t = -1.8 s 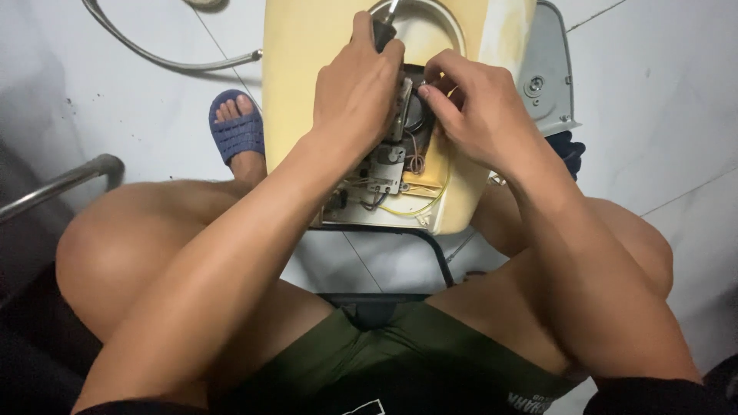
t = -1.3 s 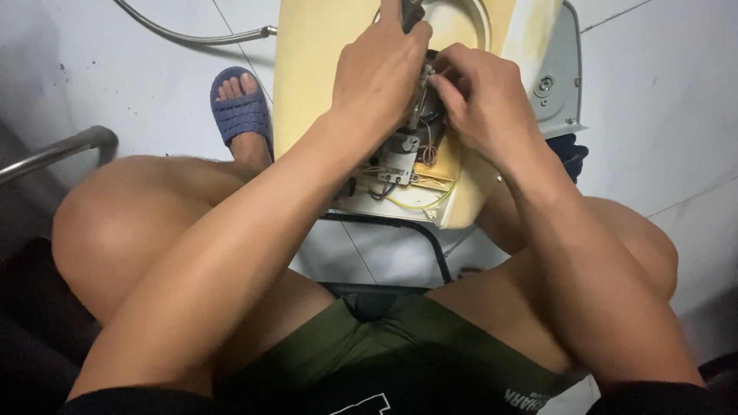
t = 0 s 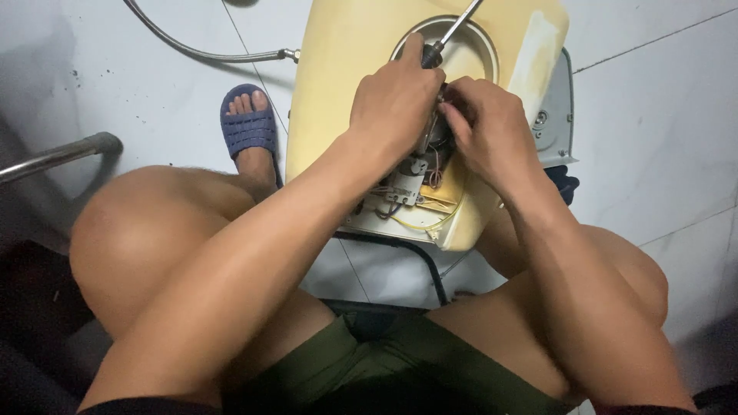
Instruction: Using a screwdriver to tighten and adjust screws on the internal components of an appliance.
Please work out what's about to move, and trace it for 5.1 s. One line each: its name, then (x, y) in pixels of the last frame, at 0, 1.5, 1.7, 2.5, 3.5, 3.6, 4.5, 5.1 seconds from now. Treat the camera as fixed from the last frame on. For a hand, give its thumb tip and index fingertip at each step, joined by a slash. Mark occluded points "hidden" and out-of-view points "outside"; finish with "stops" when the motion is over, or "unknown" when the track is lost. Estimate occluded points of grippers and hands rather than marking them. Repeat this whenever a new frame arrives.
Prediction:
black and orange screwdriver: (434, 52) (427, 2) hidden hidden hidden hidden hidden hidden
left hand: (411, 100)/(416, 99) (410, 60)/(412, 54) (368, 17)/outside (276, 74)/(285, 54) (342, 2)/outside outside (345, 1)/outside (348, 8)/outside
right hand: (446, 106)/(447, 107) (447, 109)/(455, 123) (443, 111)/(442, 108) (448, 108)/(443, 100) (435, 105)/(438, 109) (439, 106)/(437, 105) stops

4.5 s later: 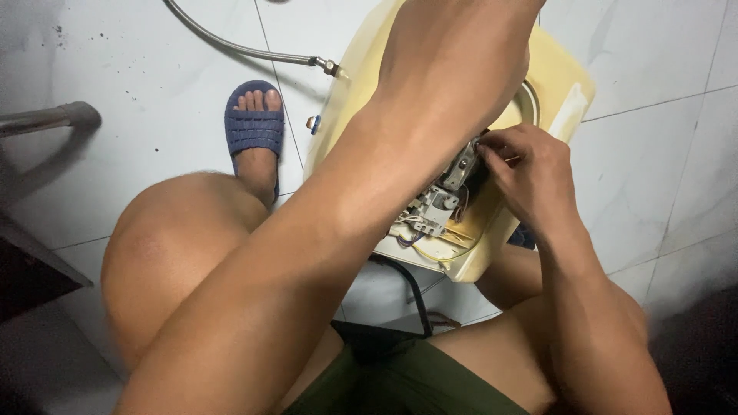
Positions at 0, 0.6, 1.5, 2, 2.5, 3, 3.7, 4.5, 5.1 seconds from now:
left hand: (456, 46)/(495, 34) (454, 51)/(499, 36) (453, 58)/(503, 29) (453, 62)/(504, 25) (454, 60)/(505, 30) (462, 55)/(496, 47) (473, 48)/(496, 48) (498, 32)/(502, 47) (493, 36)/(501, 49)
right hand: (487, 151)/(480, 142) (486, 149)/(481, 143) (484, 147)/(484, 146) (487, 146)/(484, 142) (484, 147)/(485, 153) (485, 147)/(484, 148) (512, 151)/(478, 130) (517, 156)/(485, 138) (520, 156)/(485, 140)

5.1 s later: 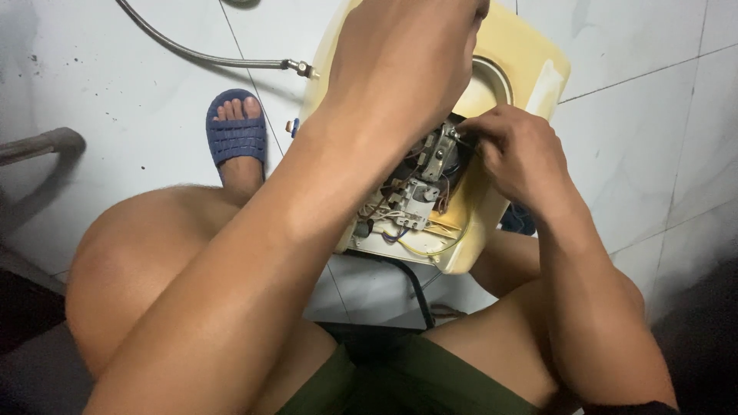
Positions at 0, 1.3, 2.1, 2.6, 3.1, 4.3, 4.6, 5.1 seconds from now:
black and orange screwdriver: hidden hidden hidden (558, 111) (599, 120) (539, 125) (545, 125) (550, 130)
left hand: (443, 24)/(452, 36) (445, 28)/(446, 42) (484, 38)/(483, 57) (603, 29)/(599, 89) (458, 218)/(494, 184) (453, 193)/(483, 157) (464, 197)/(482, 157) (481, 193)/(480, 149)
right hand: (497, 143)/(462, 129) (468, 144)/(458, 133) (468, 131)/(460, 125) (549, 115)/(577, 79) (618, 108)/(648, 92) (533, 125)/(549, 113) (525, 131)/(575, 93) (580, 138)/(574, 93)

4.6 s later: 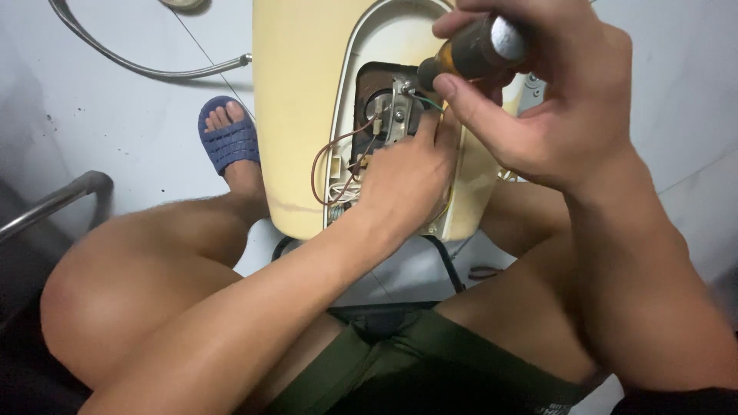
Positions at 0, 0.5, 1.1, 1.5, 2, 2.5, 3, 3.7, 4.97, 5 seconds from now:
black and orange screwdriver: (454, 60) (439, 69) (439, 63) (438, 68) (444, 57) (451, 61) (453, 70) (432, 77) (444, 78) (440, 82)
left hand: (436, 159)/(447, 108) (453, 150)/(444, 99) (445, 153)/(441, 98) (446, 157)/(433, 98) (446, 153)/(438, 109) (436, 158)/(435, 129) (445, 151)/(440, 116) (447, 150)/(438, 134) (454, 171)/(445, 162) (459, 171)/(450, 159)
right hand: (442, 74)/(468, 9) (474, 70)/(458, 11) (443, 80)/(452, 14) (425, 71)/(445, 10) (424, 61)/(455, 6) (412, 59)/(499, 28) (409, 73)/(462, 47) (398, 104)/(446, 70) (403, 110)/(442, 73) (403, 116)/(439, 69)

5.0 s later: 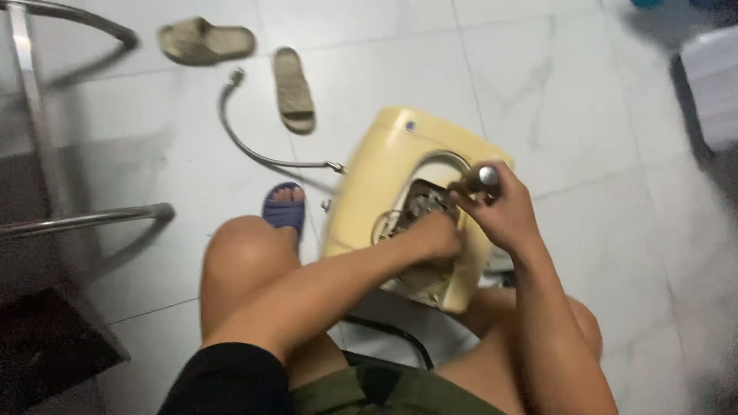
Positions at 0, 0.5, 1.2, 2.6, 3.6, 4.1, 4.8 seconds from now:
black and orange screwdriver: (472, 182) (473, 183) (486, 174) (491, 178) (479, 183) (474, 174) (470, 182)
left hand: (465, 251)/(457, 246) (481, 247)/(470, 236) (492, 158)/(493, 140) (510, 183)/(514, 170) (500, 182)/(507, 162) (504, 173)/(510, 158) (499, 172)/(507, 161)
right hand: (449, 194)/(471, 177) (458, 188)/(461, 170) (465, 180)/(466, 170) (476, 194)/(476, 172) (469, 196)/(482, 199) (479, 198)/(480, 205) (465, 208)/(466, 213)

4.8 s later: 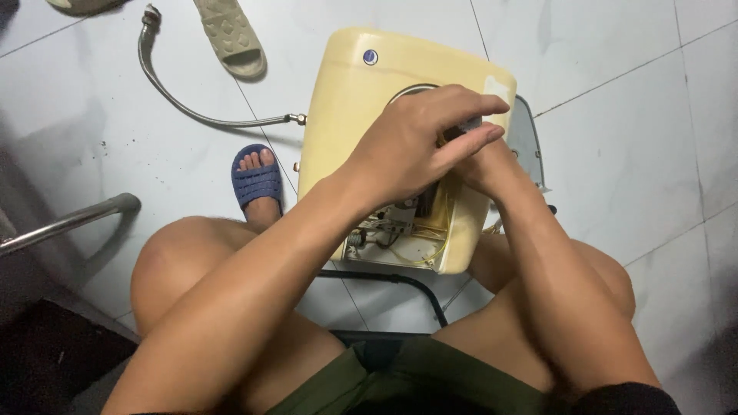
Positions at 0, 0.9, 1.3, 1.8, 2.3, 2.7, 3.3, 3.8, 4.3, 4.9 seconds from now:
black and orange screwdriver: (460, 129) (462, 132) (463, 128) (457, 126) (488, 150) (468, 155) (453, 145) (440, 139) (451, 135) (446, 133)
left hand: (493, 132)/(504, 110) (493, 133)/(506, 110) (502, 130)/(512, 92) (502, 134)/(472, 115) (515, 152)/(528, 150) (527, 136)/(504, 139) (544, 133)/(512, 146) (518, 111)/(483, 152) (536, 122)/(511, 117) (520, 96)/(480, 138)
right hand: (460, 153)/(462, 159) (456, 175)/(459, 180) (447, 147)/(451, 153) (451, 151)/(457, 157) (440, 142)/(451, 145) (435, 159)/(441, 155) (438, 147)/(440, 135) (447, 148)/(447, 154) (451, 142)/(446, 153) (448, 145)/(448, 158)

